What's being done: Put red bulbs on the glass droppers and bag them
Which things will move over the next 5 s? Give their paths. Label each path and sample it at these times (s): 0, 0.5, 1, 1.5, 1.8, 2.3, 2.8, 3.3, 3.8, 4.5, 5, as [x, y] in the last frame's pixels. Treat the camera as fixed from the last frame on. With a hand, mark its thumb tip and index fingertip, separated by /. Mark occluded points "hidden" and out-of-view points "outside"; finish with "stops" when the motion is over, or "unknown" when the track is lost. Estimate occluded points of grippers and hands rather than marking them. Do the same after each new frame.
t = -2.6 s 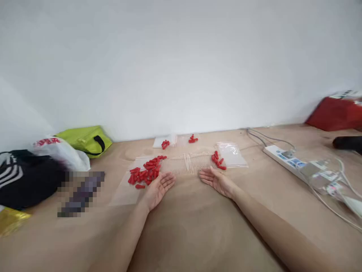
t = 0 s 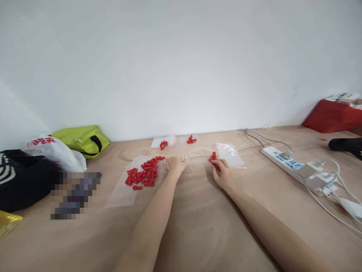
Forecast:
red rubber bulb: [214, 163] [214, 162] [195, 176] [194, 178] [195, 178] [194, 181] stops
clear glass dropper tube: [184, 159] [184, 157] [180, 177] [184, 179] [185, 179] [186, 183] stops
left hand: [184, 161]/[179, 163] [182, 162]/[181, 163] [171, 182]/[180, 178] [176, 182]/[184, 179] [179, 183]/[186, 180] [183, 184]/[187, 184] stops
right hand: [214, 166]/[211, 163] [214, 166]/[210, 161] [197, 178]/[192, 177] [194, 180]/[191, 180] [194, 180]/[190, 180] [193, 184]/[192, 185] [193, 183]/[194, 185] [193, 183]/[193, 185] [193, 184]/[194, 186] [192, 185]/[191, 186] [194, 184]/[193, 183]

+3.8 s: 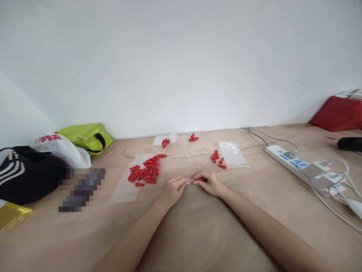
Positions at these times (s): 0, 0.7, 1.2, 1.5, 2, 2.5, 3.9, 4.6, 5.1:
red rubber bulb: [199, 179] [199, 180] [198, 179] [197, 180] [197, 180] [199, 175] [221, 154] stops
red rubber bulb: [222, 166] [222, 166] [222, 166] [222, 166] [222, 166] [222, 166] hidden [197, 183] [199, 182]
clear glass dropper tube: [190, 181] [190, 181] [189, 180] [189, 181] [190, 181] [189, 179] hidden [226, 163] [226, 163]
clear glass dropper tube: hidden hidden hidden hidden hidden hidden hidden [188, 157] [188, 180]
left hand: [187, 182]/[190, 182] [189, 182]/[191, 184] [187, 181]/[189, 182] [187, 182]/[190, 184] [189, 183]/[190, 183] [188, 181]/[189, 181] [187, 168]/[185, 166] [188, 160]/[187, 162] [182, 182]/[183, 184]
right hand: [194, 182]/[195, 183] [193, 183]/[193, 184] [196, 182]/[194, 181] [194, 182]/[195, 183] [195, 182]/[195, 182] [194, 180]/[196, 175] [214, 166]/[217, 167] [195, 184]/[198, 183] [197, 183]/[197, 182]

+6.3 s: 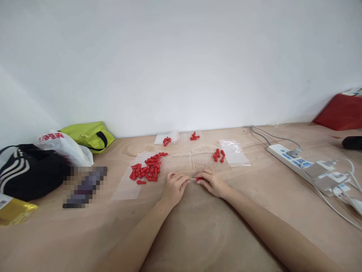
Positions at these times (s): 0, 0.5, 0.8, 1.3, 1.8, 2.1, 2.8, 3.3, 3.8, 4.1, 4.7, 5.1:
red rubber bulb: [199, 179] [199, 180] [200, 181] [199, 182] [197, 180] [197, 182] [199, 182] [199, 182] [229, 160] [233, 157] [234, 146] [225, 151]
clear glass dropper tube: [191, 179] [192, 180] [192, 181] [192, 183] [189, 181] [189, 182] [190, 183] [191, 182] [223, 154] [226, 154] [235, 154] [229, 159]
right hand: [199, 180]/[196, 180] [198, 180]/[197, 183] [198, 182]/[197, 184] [197, 185]/[196, 185] [196, 183]/[194, 181] [198, 182]/[197, 184] [196, 184]/[196, 184] [197, 182]/[195, 182] [224, 158]/[224, 158] [228, 154]/[230, 153] [232, 147]/[236, 145] [223, 150]/[224, 152]

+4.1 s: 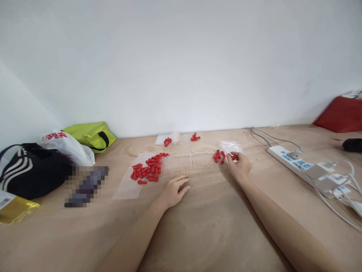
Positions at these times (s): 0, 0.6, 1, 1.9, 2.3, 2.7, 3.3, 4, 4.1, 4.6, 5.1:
red rubber bulb: [234, 158] [234, 147] [225, 152] stops
red rubber bulb: [223, 161] [223, 161] [223, 161] [209, 166] [203, 174] [204, 176] [203, 174] [200, 181] stops
clear glass dropper tube: [226, 155] [236, 155] [230, 159] stops
clear glass dropper tube: hidden hidden hidden hidden hidden [190, 156] [189, 178] [191, 182] stops
left hand: [188, 187]/[191, 181] [188, 187]/[191, 181] [189, 187]/[192, 181] [184, 172]/[185, 172] [192, 158]/[188, 157] [191, 156]/[188, 157] [184, 180]/[186, 180] [187, 182]/[192, 181] [187, 182]/[192, 181] [189, 183]/[194, 182] [191, 184]/[195, 181]
right hand: [228, 155]/[230, 154] [232, 148]/[236, 147] [224, 151]/[225, 153] [210, 166]/[211, 165] [204, 177]/[203, 176] [203, 177]/[202, 177] [203, 176]/[200, 177] [198, 184]/[193, 182] [198, 183]/[193, 182] [198, 183]/[196, 184] [196, 184]/[196, 184]

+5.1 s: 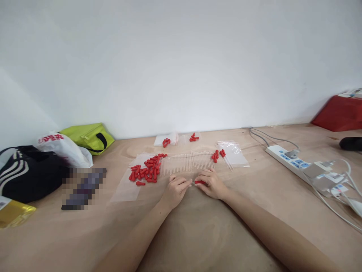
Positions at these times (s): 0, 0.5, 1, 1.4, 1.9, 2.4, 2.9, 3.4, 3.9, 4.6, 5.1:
red rubber bulb: [199, 182] [203, 183] [202, 184] [201, 174] [217, 149] stops
red rubber bulb: [215, 159] [215, 159] [215, 159] [215, 159] [215, 159] [215, 159] [214, 158] [202, 176] [205, 180] [207, 178] [200, 180]
clear glass dropper tube: [191, 183] [193, 184] [192, 185] [190, 179] [215, 164] [223, 159] stops
clear glass dropper tube: hidden hidden hidden hidden hidden hidden hidden hidden hidden [186, 156] [189, 183]
left hand: [190, 185]/[194, 182] [188, 184]/[189, 186] [188, 185]/[190, 187] [187, 181]/[189, 182] [193, 195]/[194, 176] unknown
right hand: [196, 185]/[196, 185] [198, 186]/[198, 186] [197, 187]/[198, 187] [197, 181]/[196, 174] [214, 156]/[211, 155] [222, 153]/[223, 154] [213, 158]/[213, 158] [208, 181]/[204, 181] [205, 181]/[204, 177] [206, 180]/[201, 179] [200, 180]/[197, 180]

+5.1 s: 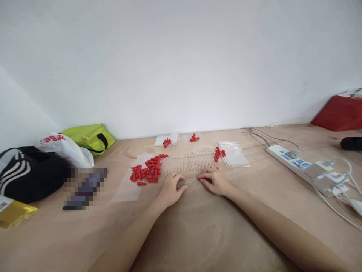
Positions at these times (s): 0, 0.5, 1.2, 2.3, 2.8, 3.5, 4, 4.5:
red rubber bulb: [201, 179] [202, 179] [200, 182] [199, 186] [198, 186] [204, 171] [226, 149] [224, 150]
clear glass dropper tube: [189, 183] [192, 182] [193, 184] [192, 186] [191, 187] [194, 179] [230, 158] hidden
left hand: [185, 186]/[185, 183] [188, 183]/[187, 185] [190, 185]/[189, 187] [191, 185]/[189, 192] [191, 185]/[189, 193] [193, 185]/[194, 185] [195, 192]/[197, 183] [196, 192]/[197, 183]
right hand: [201, 180]/[197, 180] [202, 180]/[199, 181] [199, 185]/[195, 184] [197, 188]/[196, 188] [195, 188]/[195, 189] [198, 175]/[201, 173] [223, 150]/[224, 152] [215, 158]/[220, 161]

